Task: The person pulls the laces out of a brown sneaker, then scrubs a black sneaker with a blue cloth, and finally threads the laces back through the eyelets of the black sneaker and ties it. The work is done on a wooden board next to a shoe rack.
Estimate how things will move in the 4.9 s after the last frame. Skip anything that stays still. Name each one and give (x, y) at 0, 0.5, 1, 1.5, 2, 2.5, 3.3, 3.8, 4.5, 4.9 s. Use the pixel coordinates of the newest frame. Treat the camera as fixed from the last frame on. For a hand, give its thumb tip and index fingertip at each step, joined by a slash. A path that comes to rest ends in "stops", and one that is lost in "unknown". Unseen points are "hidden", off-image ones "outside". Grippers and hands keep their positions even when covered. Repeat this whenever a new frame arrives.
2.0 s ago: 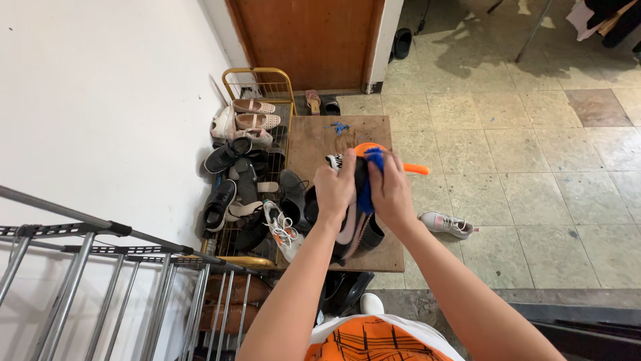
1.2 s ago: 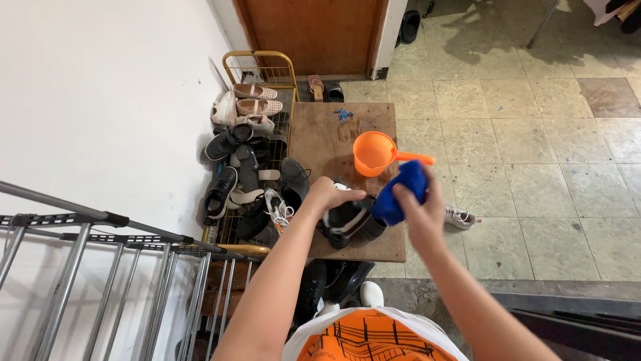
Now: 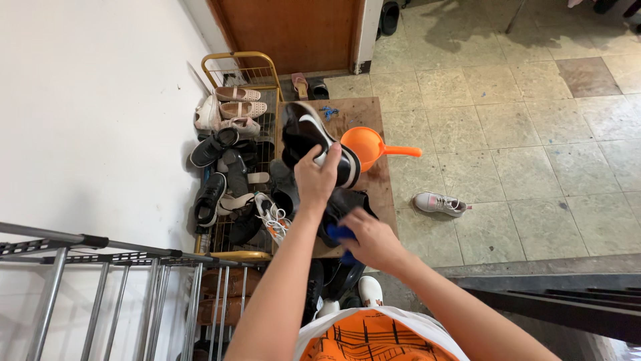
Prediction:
black Nike sneaker with white swoosh: (319, 143) (355, 146) (324, 167) (347, 192) (322, 158) (355, 209) (339, 184) (341, 191) (344, 171) (346, 190)
blue cloth: (342, 238) (366, 232) (375, 196) (369, 142) (341, 214) (371, 172) (355, 167) (367, 179) (347, 205) (360, 176)
left hand: (337, 145)/(329, 154) (365, 195)/(361, 186) (324, 160)/(314, 165) (349, 188)/(344, 197) (324, 161)/(317, 172) (355, 190)/(351, 194) (342, 178)/(337, 184) (332, 166)/(331, 181) (320, 161)/(329, 174) (331, 166)/(333, 184)
right hand: (343, 233)/(343, 218) (373, 176)/(361, 181) (374, 178)/(379, 167) (367, 141)/(372, 130) (340, 216)/(341, 211) (364, 155)/(363, 143) (353, 174)/(357, 160) (367, 149)/(370, 142) (344, 197)/(345, 182) (353, 169)/(354, 155)

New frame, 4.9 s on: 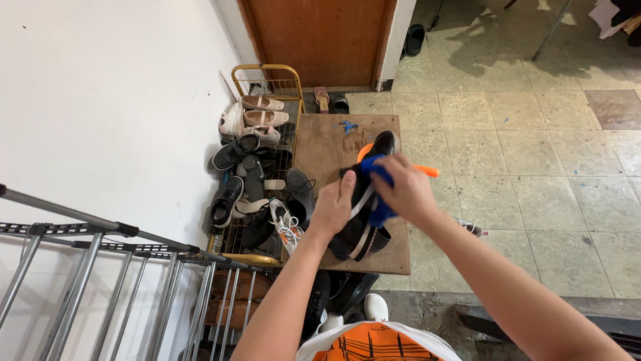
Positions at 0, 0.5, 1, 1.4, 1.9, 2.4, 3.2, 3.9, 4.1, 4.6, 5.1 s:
black Nike sneaker with white swoosh: (363, 199) (359, 162) (335, 185) (330, 195) (329, 186) (330, 139) (341, 215) (351, 195) (354, 199) (345, 199) (339, 207)
blue cloth: (378, 186) (364, 190) (375, 192) (359, 197) (369, 152) (396, 166) (414, 202) (376, 157) stops
left hand: (350, 174)/(350, 192) (339, 161)/(343, 179) (311, 157)/(331, 171) (343, 187)/(350, 187) (342, 172)/(372, 170) (335, 143)/(320, 139) (355, 208)/(341, 197) (320, 208)/(323, 209) (314, 190)/(314, 195) (356, 201)/(339, 175) (331, 197)/(322, 178)
right hand: (371, 178)/(373, 165) (365, 186)/(369, 175) (371, 189)/(373, 177) (354, 197)/(364, 181) (367, 157)/(371, 145) (395, 161)/(405, 148) (415, 197)/(421, 185) (383, 207)/(365, 157) (379, 222)/(369, 170) (339, 226)/(371, 199) (376, 197)/(373, 206)

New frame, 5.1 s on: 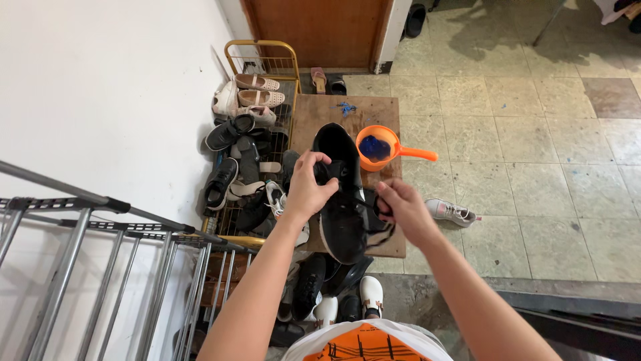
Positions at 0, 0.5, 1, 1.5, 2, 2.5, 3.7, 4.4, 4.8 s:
black Nike sneaker with white swoosh: (340, 194) (349, 188) (361, 193) (357, 202) (348, 212) stops
black shoelace: (379, 219) (363, 185) (374, 211) (362, 196) (359, 196) (372, 182) (366, 185) (380, 159) (380, 162)
left hand: (335, 182)/(326, 162) (351, 184)/(343, 165) (356, 202)/(341, 202) (350, 214)/(351, 217) (333, 199)/(331, 204) (321, 157)/(315, 164) (368, 177)/(366, 170) (339, 126)/(334, 112) (352, 197)/(356, 177)
right hand: (381, 184)/(377, 193) (373, 176)/(385, 149) (375, 186)/(381, 176) (371, 186)/(374, 185) (372, 200)/(377, 200) (391, 185)/(383, 184) (372, 176)/(370, 167) (413, 136)/(406, 132) (394, 140)/(386, 137)

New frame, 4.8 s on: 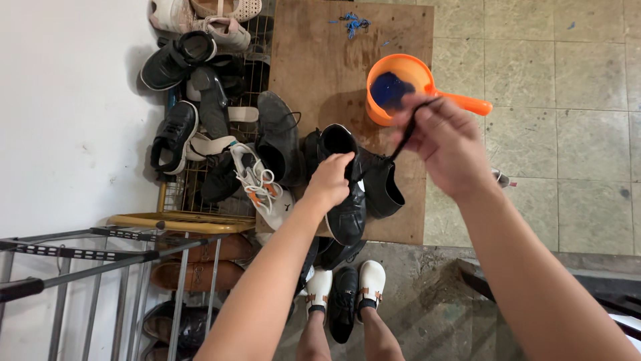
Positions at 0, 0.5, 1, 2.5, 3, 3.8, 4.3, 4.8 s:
black shoelace: (396, 150) (366, 172) (385, 137) (399, 204) (370, 188) (381, 229) (398, 212) (353, 184)
left hand: (345, 180)/(352, 151) (357, 171)/(352, 166) (382, 144)/(376, 108) (390, 218)/(387, 200) (390, 220)/(387, 180) (430, 220)/(424, 209) (339, 160)/(333, 162) (338, 171)/(326, 175)
right hand: (427, 114)/(412, 105) (384, 188)/(379, 177) (357, 179)/(356, 181) (433, 195)/(414, 159) (365, 223)/(362, 211) (423, 216)/(408, 208) (429, 190)/(425, 186) (349, 185)/(348, 186)

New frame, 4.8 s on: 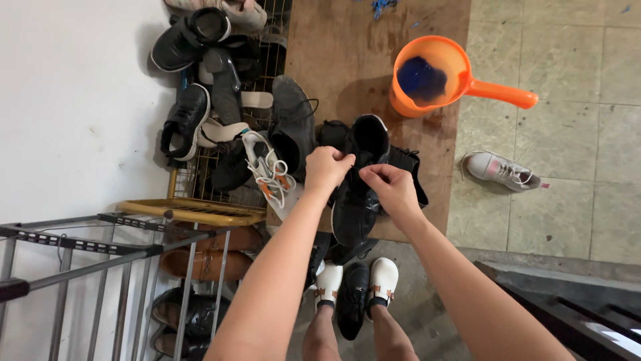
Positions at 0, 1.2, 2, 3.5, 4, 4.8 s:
black Nike sneaker with white swoosh: (359, 183) (365, 181) (363, 177) (395, 256) (397, 302) (382, 281)
black shoelace: (369, 172) (359, 166) (367, 172) (395, 260) (397, 267) (435, 168)
left hand: (353, 158)/(341, 161) (354, 166)/(351, 162) (265, 137)/(263, 123) (380, 243)/(378, 232) (370, 293)/(373, 278) (315, 268)/(312, 258)
right hand: (365, 173)/(363, 174) (364, 172)/(363, 163) (401, 148)/(388, 144) (459, 224)/(436, 219) (455, 253)/(441, 239) (620, 106)/(567, 148)

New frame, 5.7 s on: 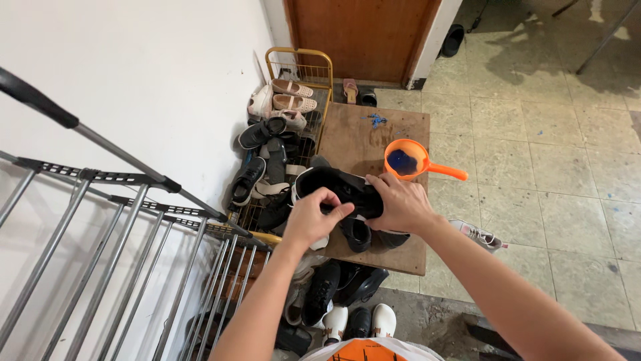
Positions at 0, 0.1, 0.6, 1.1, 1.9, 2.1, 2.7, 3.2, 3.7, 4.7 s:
black Nike sneaker with white swoosh: (346, 195) (349, 196) (353, 213) (359, 211) (366, 207) (366, 209) (367, 211) (350, 219) (369, 230) (373, 211)
black shoelace: (359, 196) (357, 197) (355, 198) (365, 193) (374, 187) (372, 187) (371, 188) (357, 212) (373, 212) (374, 204)
left hand: (347, 210)/(335, 204) (337, 198)/(324, 184) (335, 186)/(334, 182) (351, 180)/(349, 179) (362, 174)/(357, 177) (366, 181)/(364, 180) (367, 187)/(367, 183) (361, 189)/(362, 189) (384, 168)/(381, 165) (358, 187)/(347, 192)
right hand: (366, 224)/(368, 175) (366, 226)/(365, 180) (389, 181)/(393, 158) (371, 189)/(368, 180) (373, 190)/(379, 186) (367, 191)/(381, 179) (381, 189)/(378, 189) (480, 149)/(494, 144) (377, 194)/(385, 201) (395, 202)/(400, 166)

